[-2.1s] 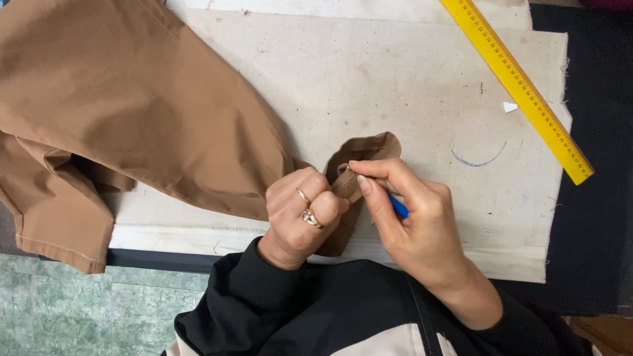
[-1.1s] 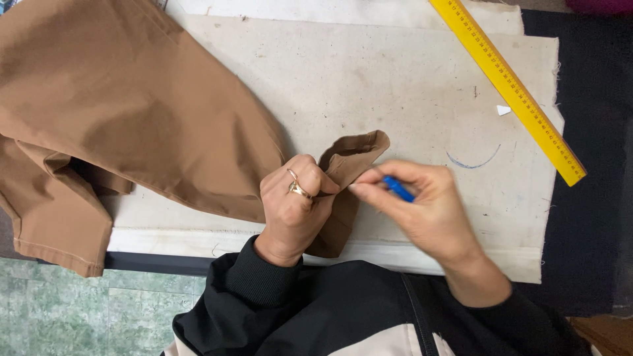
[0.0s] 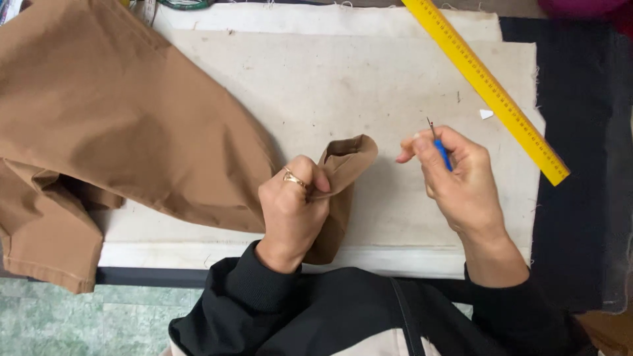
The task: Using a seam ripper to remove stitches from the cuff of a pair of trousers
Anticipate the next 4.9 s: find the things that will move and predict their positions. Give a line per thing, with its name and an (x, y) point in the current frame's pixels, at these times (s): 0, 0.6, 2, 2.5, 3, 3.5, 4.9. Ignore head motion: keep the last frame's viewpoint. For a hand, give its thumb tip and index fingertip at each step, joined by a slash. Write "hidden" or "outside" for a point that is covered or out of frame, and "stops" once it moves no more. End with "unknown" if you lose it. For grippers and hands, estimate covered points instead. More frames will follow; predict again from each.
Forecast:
blue seam ripper: (440, 149) (389, 204) stops
left hand: (320, 175)/(323, 192) (325, 174)/(319, 187) (332, 177)/(320, 191) stops
right hand: (418, 136)/(409, 142) (359, 192)/(344, 166) (354, 192)/(346, 172) (354, 192)/(346, 172) (359, 192)/(344, 173) stops

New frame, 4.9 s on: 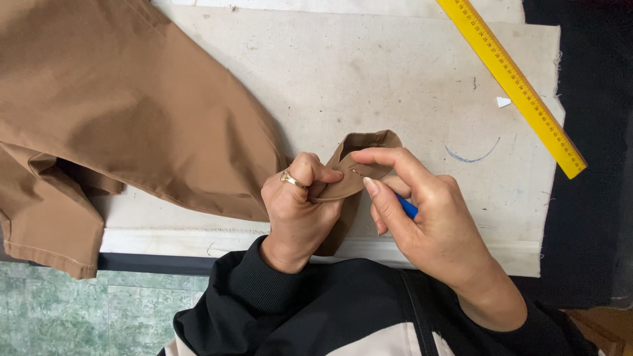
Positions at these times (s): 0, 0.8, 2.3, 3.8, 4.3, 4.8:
brown trousers: (158, 126) (156, 126) (131, 144) (141, 133) (137, 130) (136, 129)
blue seam ripper: (401, 201) (398, 179) (464, 210) (436, 171) (419, 182) (447, 207)
left hand: (340, 170)/(327, 184) (350, 169)/(334, 182) (351, 169)/(343, 210) (335, 173)/(339, 189) (347, 186)/(342, 189) (336, 161)/(340, 181)
right hand: (369, 187)/(355, 162) (365, 176)/(370, 170) (422, 187)/(402, 156) (396, 163)/(406, 166) (380, 175)/(391, 181) (414, 180)/(394, 175)

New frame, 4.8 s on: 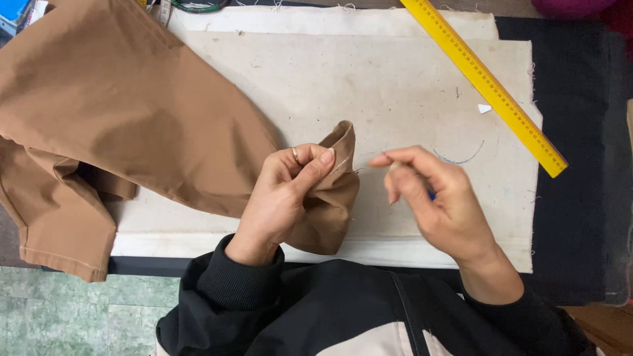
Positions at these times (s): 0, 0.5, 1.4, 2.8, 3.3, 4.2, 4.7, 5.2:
brown trousers: (160, 126) (164, 126) (170, 127) (174, 127) (175, 127) (178, 126) (176, 128) (170, 127)
blue seam ripper: (428, 191) (421, 192) (406, 194) (400, 191) (400, 179) (400, 160) (413, 163) (394, 195)
left hand: (330, 154)/(334, 173) (335, 156)/(345, 174) (358, 183)/(354, 170) (348, 162)/(349, 174) (361, 164)/(351, 179) (356, 156)/(351, 185) (351, 148)/(343, 175) (277, 111)/(291, 124)
right hand: (398, 168)/(381, 166) (424, 139)/(415, 126) (374, 177)/(364, 156) (370, 176)/(364, 155) (373, 162)/(363, 157) (365, 170)/(359, 159) (372, 169)/(383, 168) (367, 195)/(368, 195)

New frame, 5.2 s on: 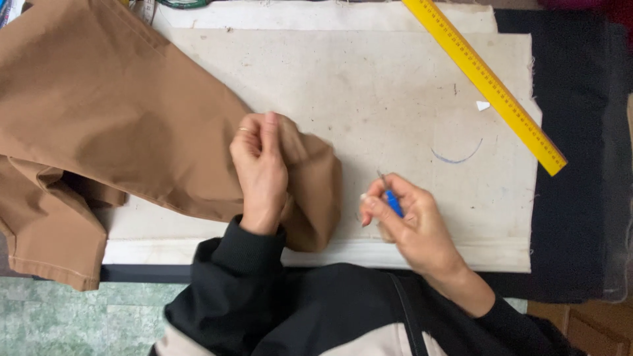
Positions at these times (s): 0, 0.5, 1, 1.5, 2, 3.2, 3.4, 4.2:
brown trousers: (155, 134) (167, 130) (168, 129) (163, 128) (159, 130) (154, 128) stops
blue seam ripper: (392, 200) (422, 144) (428, 167) (391, 153) (425, 109) (415, 164) (430, 176) (393, 191)
loose brown thread: (358, 215) (398, 112) (404, 102) stops
left hand: (269, 114)/(283, 127) (319, 138)/(325, 164) (310, 145)/(323, 160) (306, 148)/(314, 165) (309, 152)/(319, 167) (324, 185)/(366, 149) (358, 185)/(367, 146) (335, 131)/(327, 151)
right hand: (364, 199)/(365, 199) (405, 131)/(401, 117) (397, 163)/(391, 162) (362, 152)/(361, 151) (404, 102)/(404, 97) (383, 170)/(389, 178) (404, 195)/(419, 195) (352, 211)/(352, 155)

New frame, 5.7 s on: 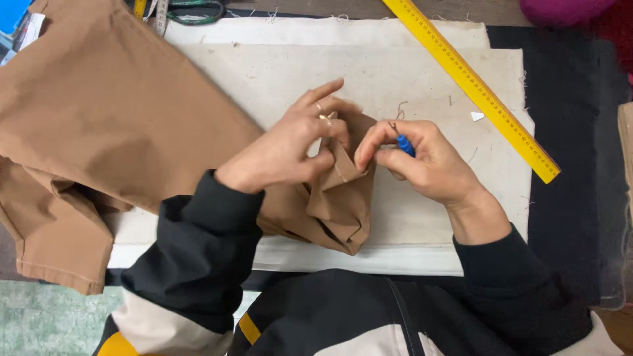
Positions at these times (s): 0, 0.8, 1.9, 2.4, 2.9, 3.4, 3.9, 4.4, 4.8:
brown trousers: (160, 133) (158, 141) (161, 142) (166, 142) stops
blue seam ripper: (404, 143) (417, 151) (415, 157) (404, 203) (393, 202) (389, 200) (386, 195) (414, 158) (411, 157)
left hand: (326, 155)/(344, 158) (316, 175)/(313, 195) (309, 169)/(313, 170) (328, 171)/(326, 196) (331, 175)/(328, 196) (328, 173)/(328, 198) (336, 175)/(326, 200) (327, 176)/(323, 202) (319, 176)/(319, 199)
right hand: (373, 155)/(361, 167) (381, 154)/(386, 166) (384, 160)/(383, 165) (370, 189)/(348, 166) (363, 190)/(345, 169) (361, 190)/(344, 169) (358, 181)/(344, 167) (380, 164)/(371, 145) (373, 169)/(378, 169)

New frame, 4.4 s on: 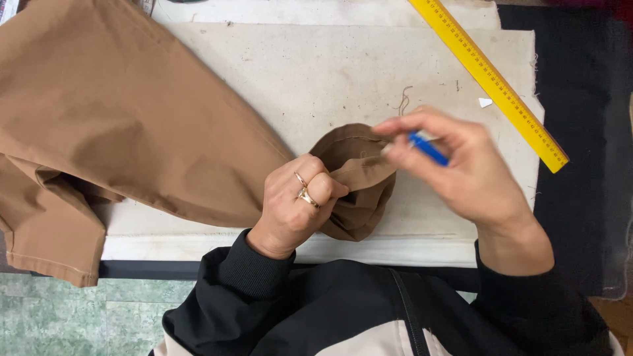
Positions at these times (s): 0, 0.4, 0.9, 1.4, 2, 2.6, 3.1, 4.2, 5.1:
brown trousers: (158, 131) (157, 131) (163, 125) (170, 120) (167, 121) (167, 125) stops
blue seam ripper: (424, 147) (420, 146) (406, 142) (417, 142) (406, 197) (433, 191) (413, 198) (410, 200) (400, 192)
left hand: (330, 166)/(326, 193) (322, 166)/(322, 190) (337, 178)/(323, 202) (343, 166)/(356, 174) (330, 153)/(333, 172) (345, 163)/(349, 173) (341, 168)/(345, 170) (355, 172)/(342, 181) (366, 174)/(356, 184)
right hand: (388, 154)/(378, 133) (379, 158)/(385, 159) (376, 139)/(378, 144) (377, 138)/(380, 139) (373, 208)/(380, 206) (395, 173)/(374, 152) (381, 188)/(365, 161) (379, 190)/(365, 166) (371, 166)/(362, 166)

